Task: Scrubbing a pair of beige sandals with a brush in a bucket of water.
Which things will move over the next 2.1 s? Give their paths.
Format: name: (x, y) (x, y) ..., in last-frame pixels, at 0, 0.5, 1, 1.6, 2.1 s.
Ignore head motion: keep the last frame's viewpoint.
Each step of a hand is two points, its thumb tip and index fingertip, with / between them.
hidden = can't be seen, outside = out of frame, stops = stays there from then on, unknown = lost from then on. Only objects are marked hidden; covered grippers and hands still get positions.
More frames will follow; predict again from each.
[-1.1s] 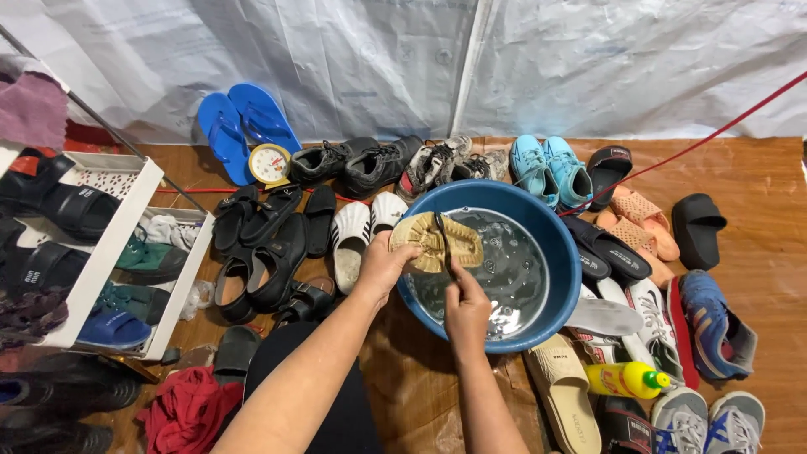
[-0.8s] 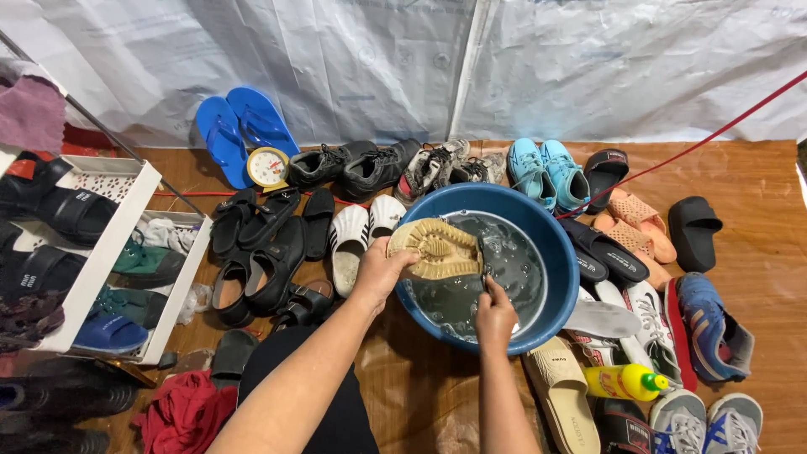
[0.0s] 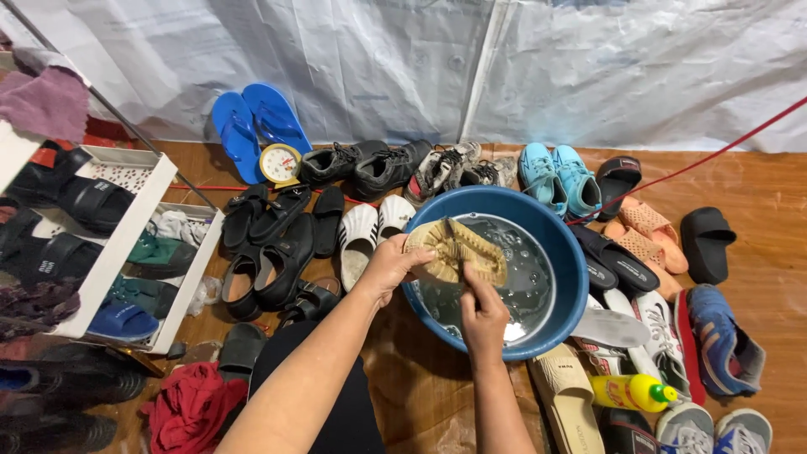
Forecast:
beige sandal: (456, 251) (453, 249) (450, 249) (436, 232) (432, 235)
black scrubbing brush: (459, 256) (453, 252) (450, 252) (431, 265) (508, 273)
left hand: (435, 254)/(422, 242) (437, 250)/(421, 238) (434, 249)/(420, 237) (408, 220)/(398, 229) (403, 224)/(392, 232)
right hand: (467, 292)/(463, 268) (465, 290)/(461, 269) (464, 292)/(461, 271) (455, 299)/(446, 280) (507, 306)/(504, 287)

